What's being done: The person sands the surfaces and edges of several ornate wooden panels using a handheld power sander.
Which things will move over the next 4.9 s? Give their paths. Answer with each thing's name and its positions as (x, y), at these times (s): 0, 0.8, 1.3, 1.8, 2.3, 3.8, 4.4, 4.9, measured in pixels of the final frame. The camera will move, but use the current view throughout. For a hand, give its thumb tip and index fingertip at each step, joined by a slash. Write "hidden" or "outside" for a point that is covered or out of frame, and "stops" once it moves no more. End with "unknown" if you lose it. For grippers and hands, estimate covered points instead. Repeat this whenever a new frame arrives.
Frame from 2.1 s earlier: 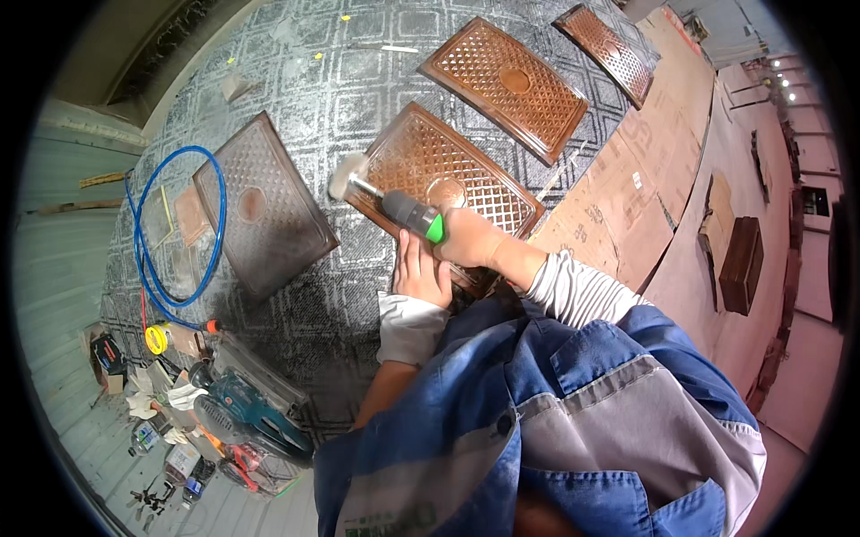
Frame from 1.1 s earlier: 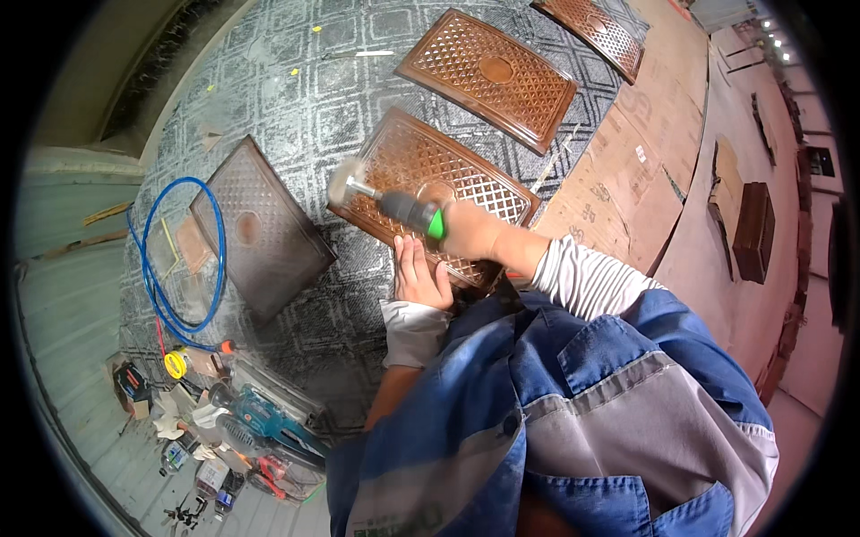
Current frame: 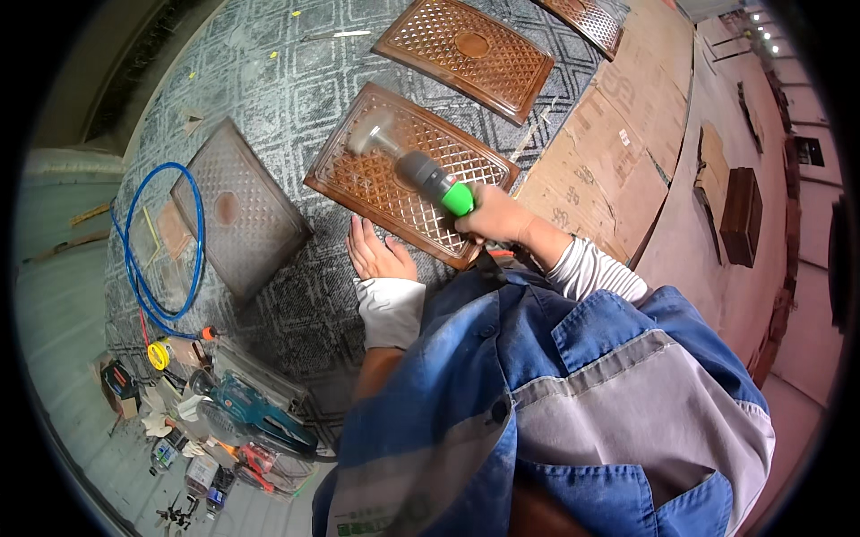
green and black rotary sander: (430, 180) (412, 137) (384, 178) (387, 193) (532, 213) (525, 245) (529, 239) (549, 228)
right hand: (458, 227)/(459, 209) (432, 189)/(437, 178) (421, 205)/(421, 187) (430, 213)/(429, 193) (545, 260)/(548, 235) (556, 276)/(551, 258) (549, 287)/(552, 266) (567, 273)/(565, 245)

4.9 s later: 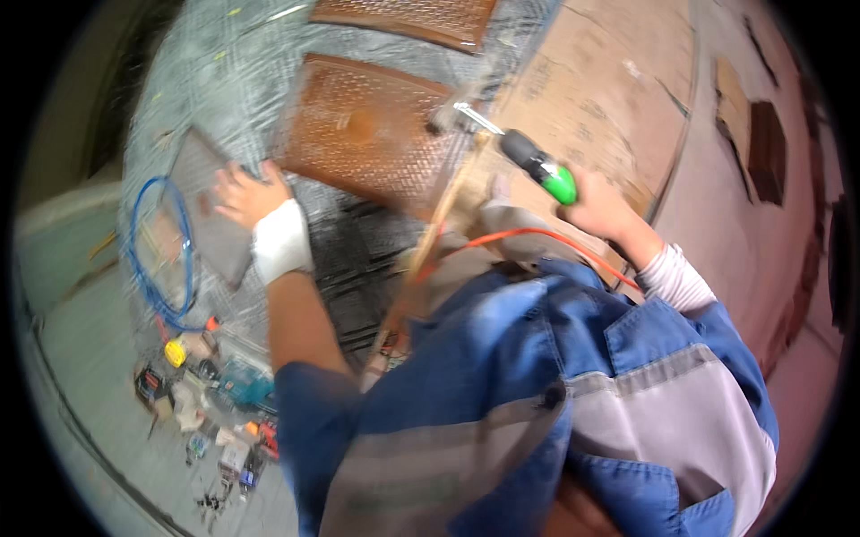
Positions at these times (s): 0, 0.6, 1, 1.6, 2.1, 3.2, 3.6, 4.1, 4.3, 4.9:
green and black rotary sander: (533, 161) (537, 165) (509, 211) (511, 175) (492, 205) (465, 253) (443, 285) (423, 326) (434, 308) (455, 274)
glossy brown lattice wooden panel: (361, 129) (361, 129) (369, 129) (342, 179) (346, 205) (349, 198) stops
dusty grey-brown lattice wooden panel: (210, 204) (180, 179) stops
left hand: (270, 163)/(233, 165) (254, 152)/(230, 139) (378, 81)/(363, 45) (270, 167)/(258, 195) (303, 226)/(273, 220) (301, 222)/(274, 214) stops
right hand: (561, 210)/(556, 178) (561, 217)/(562, 193) (550, 241)/(550, 215) (540, 226)/(541, 202) (517, 257)/(521, 235) (484, 305)/(490, 283) (468, 328)/(474, 306) (468, 350)/(469, 332) (468, 347)/(472, 327) (484, 313)/(486, 292)

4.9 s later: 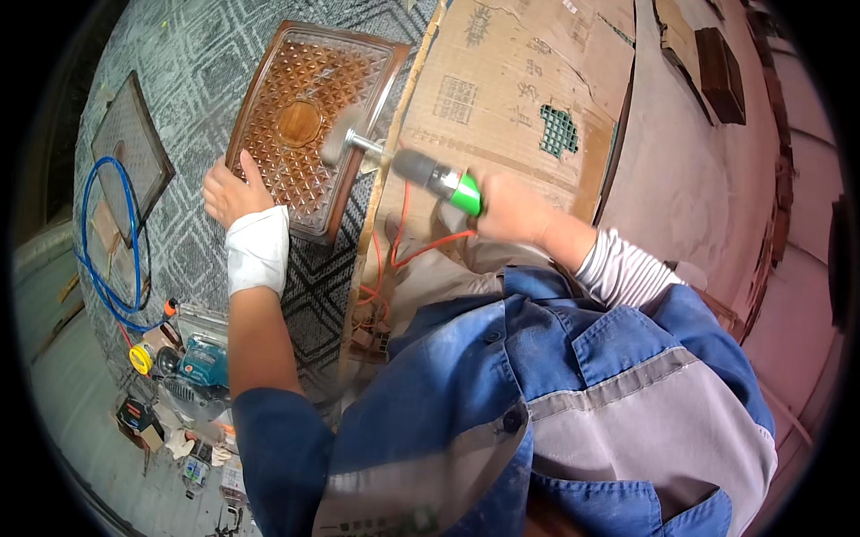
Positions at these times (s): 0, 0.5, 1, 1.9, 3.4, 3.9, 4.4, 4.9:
green and black rotary sander: (433, 176) (454, 118) (456, 116) (468, 86) (320, 117) (340, 79) (296, 195) (302, 174)
left hand: (247, 153)/(223, 158) (243, 158)/(220, 163) (241, 162)/(219, 165) (331, 194)/(273, 185) (311, 221)/(265, 221) (308, 222)/(263, 221) (310, 218)/(264, 221) (314, 214)/(267, 217)
right hand: (475, 213)/(473, 191) (492, 168)/(487, 146) (499, 144)/(496, 123) (505, 131)/(501, 109) (365, 140)/(362, 118) (381, 102)/(380, 84) (353, 206)/(349, 179) (354, 193)/(348, 164)

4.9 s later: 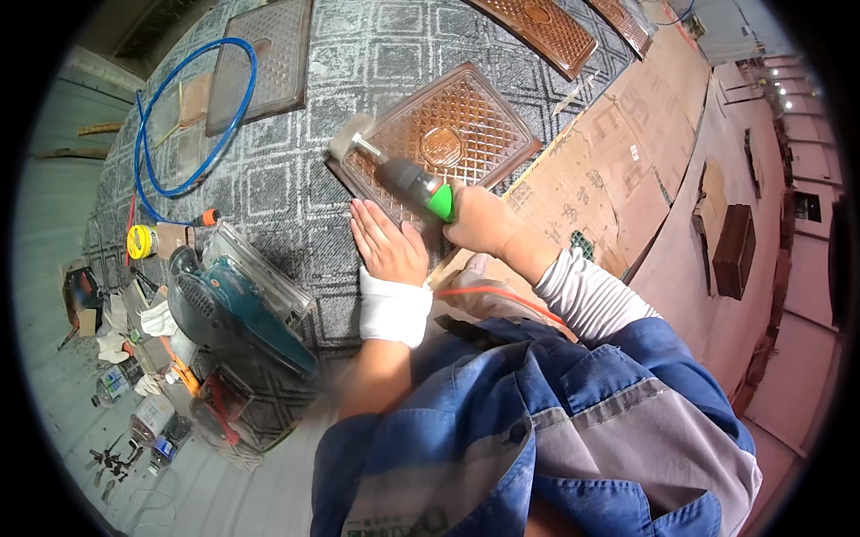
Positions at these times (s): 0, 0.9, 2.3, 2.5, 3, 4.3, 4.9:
green and black rotary sander: (417, 187) (504, 135) (571, 191) (543, 219) (499, 256) (433, 273) (427, 182)
glossy brown lattice wooden panel: (441, 148) (445, 148) (452, 107) (443, 115) (435, 146) (442, 141) (446, 145)
left hand: (405, 224)/(367, 202) (410, 182)/(368, 152) (437, 95)/(408, 73) (402, 121)/(352, 103) (369, 165)/(358, 197) (360, 151)/(347, 200) (375, 179)/(358, 206)
right hand: (451, 226)/(455, 202) (502, 181)/(507, 173) (570, 244)/(573, 229) (547, 266)/(555, 253) (515, 301)/(525, 282) (458, 324)/(470, 298) (446, 230)/(457, 212)

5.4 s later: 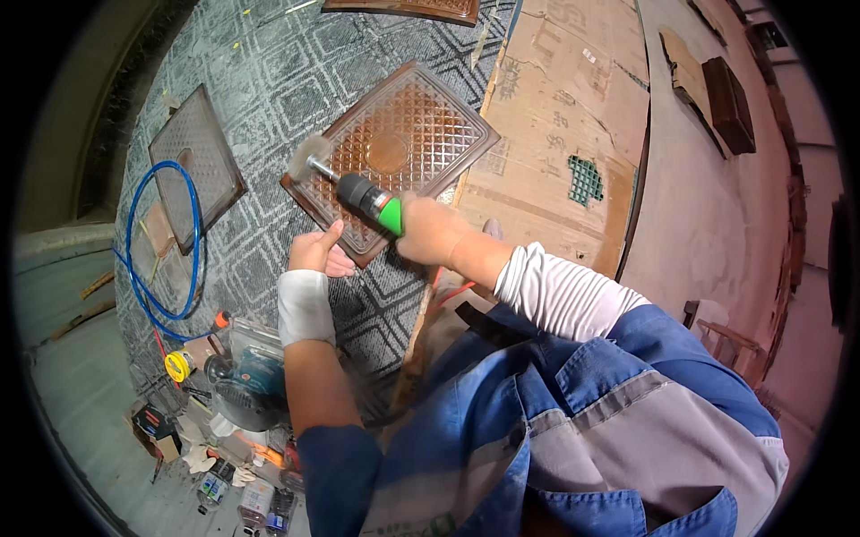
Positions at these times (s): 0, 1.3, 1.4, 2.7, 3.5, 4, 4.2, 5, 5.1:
green and black rotary sander: (370, 200) (465, 135) (475, 127) (493, 98) (490, 89) (520, 127) (473, 147) (376, 193) (378, 210)
glossy brown lattice wooden panel: (388, 152) (383, 157) (383, 157) (357, 174) (357, 174) (356, 172) (356, 171) stops
left hand: (338, 219)/(340, 250) (409, 208)/(372, 175) (408, 210)/(378, 173) (341, 210)/(323, 186) (340, 210)/(322, 186) (342, 208)/(324, 184) (318, 243)/(295, 236) (315, 274)/(317, 272) (315, 274)/(316, 272)
right hand: (413, 232)/(418, 208) (483, 179)/(487, 158) (499, 173)/(501, 154) (537, 92)/(513, 86) (537, 89)/(511, 83) (559, 121)/(536, 112) (526, 146)/(501, 133) (427, 187)/(406, 166) (430, 192)/(409, 172)

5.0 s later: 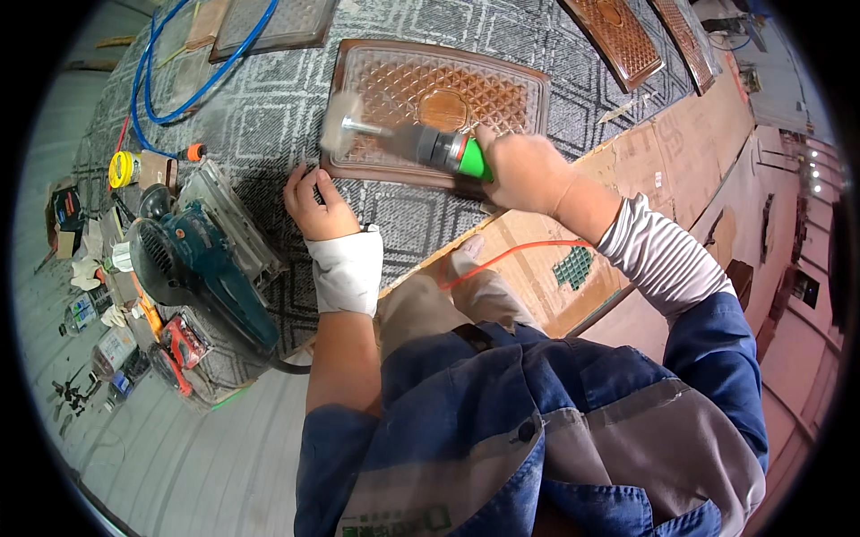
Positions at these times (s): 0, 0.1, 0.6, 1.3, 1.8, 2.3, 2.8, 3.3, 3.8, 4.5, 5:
green and black rotary sander: (441, 149) (429, 165) (461, 102) (414, 124) (414, 153) (430, 131) (407, 158) (463, 132) (414, 166) (413, 161) (429, 149)
left hand: (320, 174)/(322, 174) (320, 174)/(321, 173) (326, 171)/(321, 171) (334, 164)/(309, 148) (332, 162)/(310, 147) unknown
right hand: (489, 183)/(487, 150) (488, 188)/(484, 156) (484, 161)/(494, 135) (440, 179)/(451, 154) (451, 198)/(459, 173) (443, 198)/(453, 175) (451, 203)/(458, 178) (465, 194)/(481, 176) (453, 214)/(463, 190) (451, 212)/(461, 184) (458, 197)/(469, 174)

